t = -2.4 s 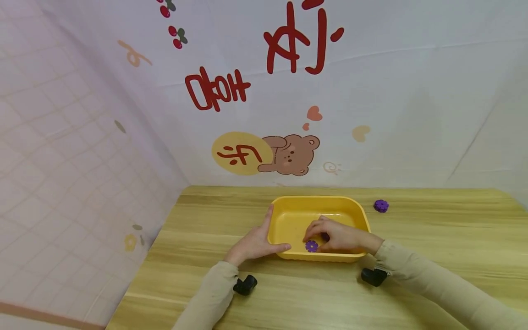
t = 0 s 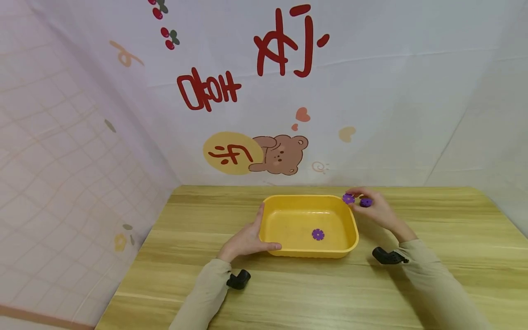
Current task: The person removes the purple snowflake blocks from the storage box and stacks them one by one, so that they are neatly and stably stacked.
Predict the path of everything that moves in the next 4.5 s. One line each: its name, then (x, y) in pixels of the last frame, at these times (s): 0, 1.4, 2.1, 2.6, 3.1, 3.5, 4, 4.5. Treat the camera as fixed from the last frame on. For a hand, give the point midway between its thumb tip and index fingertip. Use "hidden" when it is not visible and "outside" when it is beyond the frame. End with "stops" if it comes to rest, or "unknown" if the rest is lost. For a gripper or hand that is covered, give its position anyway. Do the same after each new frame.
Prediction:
purple snowflake block: (348, 198) (366, 201) stops
right hand: (351, 200) (370, 202) (372, 203) (373, 200) (357, 201) (344, 207) (325, 221) (315, 230)

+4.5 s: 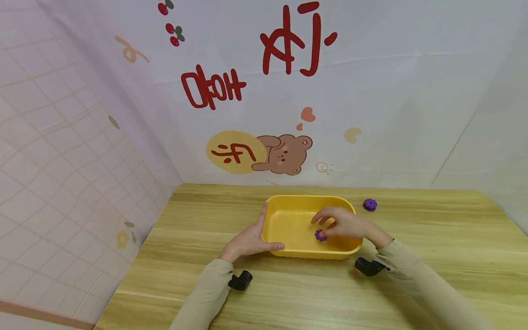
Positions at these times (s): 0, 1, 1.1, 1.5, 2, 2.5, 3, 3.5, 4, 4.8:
purple snowflake block: (321, 236) (310, 239) (310, 240) (307, 241) (306, 235) (322, 216) (341, 204) (357, 192) (370, 198) (370, 202)
right hand: (318, 231) (309, 244) (309, 244) (307, 246) (307, 239) (323, 220) (342, 207) (360, 195) (372, 198) (373, 203)

